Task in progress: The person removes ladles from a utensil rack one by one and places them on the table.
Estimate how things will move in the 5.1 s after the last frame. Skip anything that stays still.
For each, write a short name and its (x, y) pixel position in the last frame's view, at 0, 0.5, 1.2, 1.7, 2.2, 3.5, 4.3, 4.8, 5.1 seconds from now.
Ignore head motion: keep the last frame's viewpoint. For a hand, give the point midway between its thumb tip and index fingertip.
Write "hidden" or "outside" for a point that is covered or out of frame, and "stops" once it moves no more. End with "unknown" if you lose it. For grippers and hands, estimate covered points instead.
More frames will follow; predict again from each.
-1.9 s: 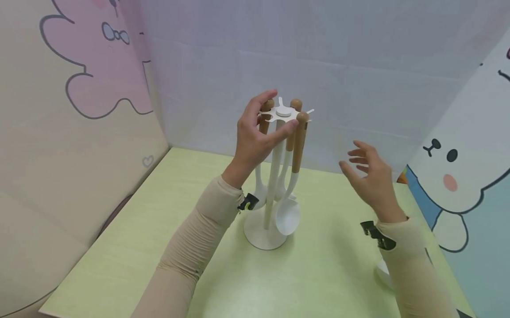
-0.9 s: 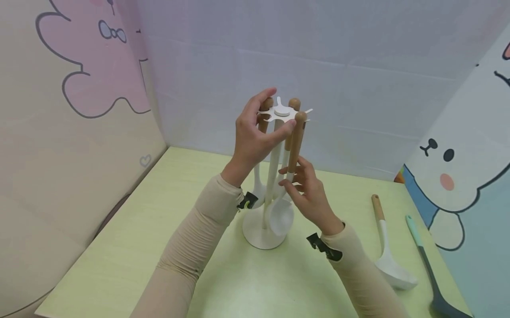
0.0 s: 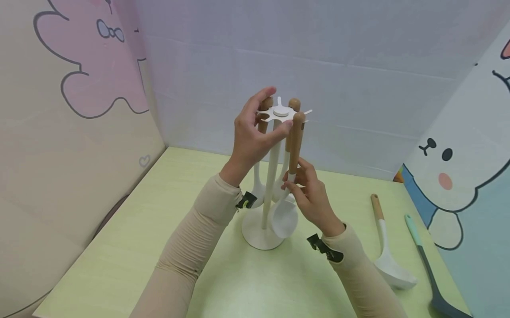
white ladle with wooden handle: (292, 178) (292, 177) (294, 177) (295, 179) (297, 180) (302, 183) (316, 183) (326, 182) (331, 182)
right hand: (287, 171) (287, 171) (289, 171) (290, 173) (292, 175) (298, 178) (312, 177) (323, 174) (327, 174)

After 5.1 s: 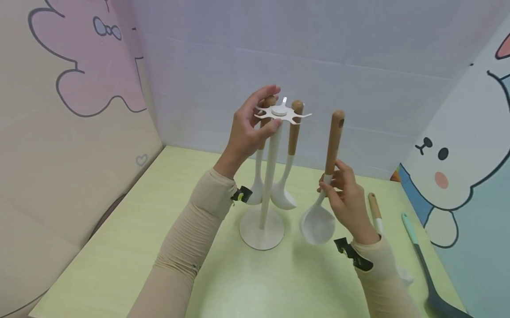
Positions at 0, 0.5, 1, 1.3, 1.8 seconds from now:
white ladle with wooden handle: (328, 180) (335, 181) (341, 184) (342, 184) (345, 188)
right hand: (324, 173) (333, 172) (339, 172) (341, 173) (343, 174)

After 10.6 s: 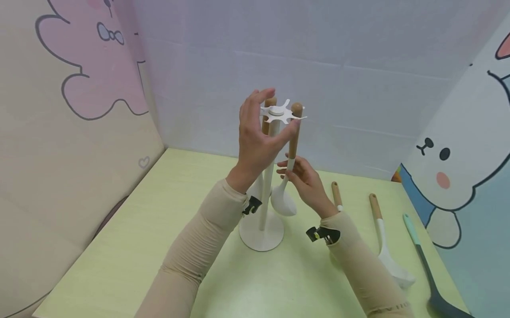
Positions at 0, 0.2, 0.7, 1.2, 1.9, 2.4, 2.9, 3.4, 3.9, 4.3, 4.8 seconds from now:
white ladle with wooden handle: (291, 163) (290, 164) (291, 164) (292, 163) (294, 162) (296, 162) (298, 163) (301, 163) (305, 163) (307, 163) (311, 162)
left hand: (284, 106) (283, 106) (283, 105) (282, 105) (278, 104) (277, 104) (275, 104) (274, 104) (274, 104) (272, 103) (270, 102)
right hand: (284, 164) (283, 165) (284, 166) (286, 165) (288, 164) (290, 165) (292, 165) (294, 166) (299, 166) (301, 166) (305, 166)

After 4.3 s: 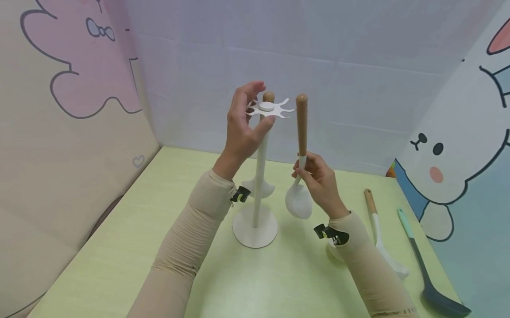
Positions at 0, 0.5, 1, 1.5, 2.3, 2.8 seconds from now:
white ladle with wooden handle: (302, 160) (306, 159) (310, 160) (313, 162) (315, 169) (314, 177)
right hand: (296, 163) (301, 164) (304, 164) (308, 163) (310, 167) (309, 172)

